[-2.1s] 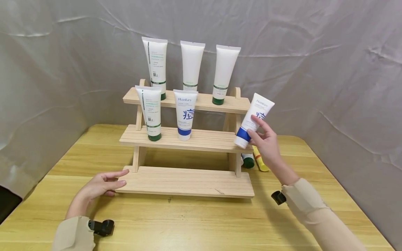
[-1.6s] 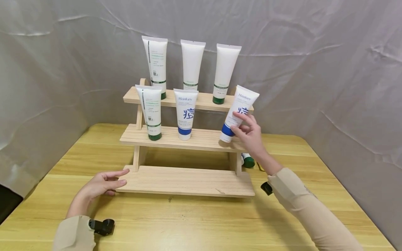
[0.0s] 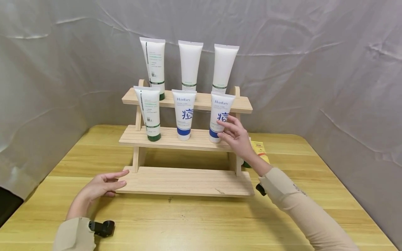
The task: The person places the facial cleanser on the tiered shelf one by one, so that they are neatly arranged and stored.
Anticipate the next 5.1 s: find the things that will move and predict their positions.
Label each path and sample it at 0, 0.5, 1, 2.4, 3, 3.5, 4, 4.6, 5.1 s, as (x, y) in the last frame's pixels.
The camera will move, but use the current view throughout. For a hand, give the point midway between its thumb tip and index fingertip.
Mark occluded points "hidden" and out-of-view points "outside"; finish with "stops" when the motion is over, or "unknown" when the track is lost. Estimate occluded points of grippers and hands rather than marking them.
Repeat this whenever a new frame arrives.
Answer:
yellow tube: (261, 153) (261, 153) (261, 153) (261, 153) (260, 155) (262, 156) (267, 159) (274, 155) (277, 154)
right hand: (219, 128) (234, 130) (248, 138) (264, 150) (263, 153) (263, 155) (267, 157) (275, 155) (278, 152)

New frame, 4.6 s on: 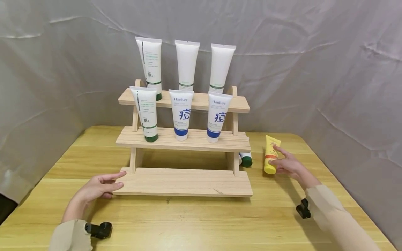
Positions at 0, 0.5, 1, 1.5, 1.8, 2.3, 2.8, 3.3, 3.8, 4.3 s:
yellow tube: (271, 154) (276, 153) (276, 152) (272, 152) (260, 152) (243, 154) (225, 154) (207, 155) (193, 154) (181, 151)
right hand: (273, 154) (275, 151) (274, 152) (270, 153) (259, 154) (245, 153) (225, 155) (206, 157) (191, 156) (179, 154)

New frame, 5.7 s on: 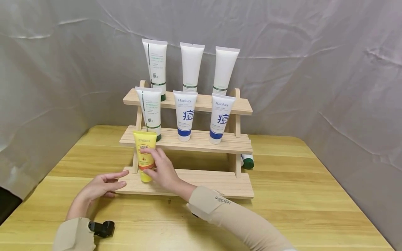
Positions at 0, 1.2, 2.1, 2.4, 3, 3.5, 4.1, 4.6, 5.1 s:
right hand: (143, 161) (151, 171) (180, 167) (189, 168) (211, 169) (231, 170) (250, 165) (255, 156) (253, 154)

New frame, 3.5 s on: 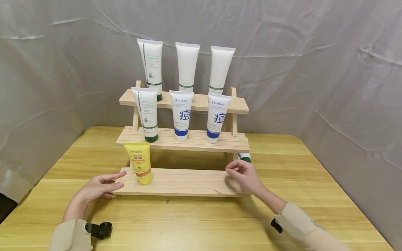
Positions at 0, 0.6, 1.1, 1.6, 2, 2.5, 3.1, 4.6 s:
white tube with green cap: (244, 155) (244, 155) (244, 155) (244, 155) (244, 156) (245, 156) (249, 157) (255, 153)
right hand: (228, 169) (247, 164) (252, 154) (250, 153) (249, 151) (248, 152) (251, 154) (256, 151)

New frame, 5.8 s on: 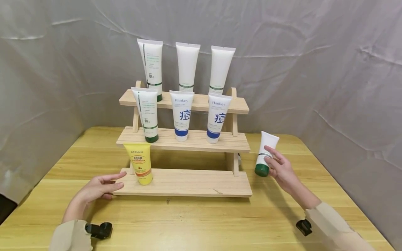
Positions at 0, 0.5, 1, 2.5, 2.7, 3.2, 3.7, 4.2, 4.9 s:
white tube with green cap: (266, 153) (266, 150) (257, 152) (198, 149) (192, 150) (181, 155) (179, 157) (179, 163) (180, 163)
right hand: (264, 152) (263, 153) (255, 158) (196, 159) (190, 161) (181, 166) (180, 170) (185, 176) (203, 167)

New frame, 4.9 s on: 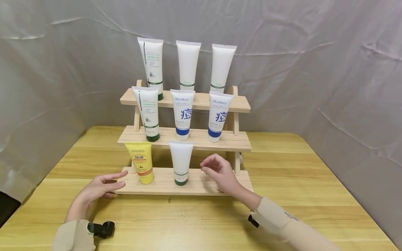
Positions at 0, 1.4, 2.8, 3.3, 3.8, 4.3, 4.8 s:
white tube with blue band: (241, 158) (241, 158) (241, 158) (242, 158) (247, 157) (247, 156) (252, 156)
right hand: (204, 166) (254, 162) (240, 153) (240, 152) (248, 155) (250, 154) (253, 153)

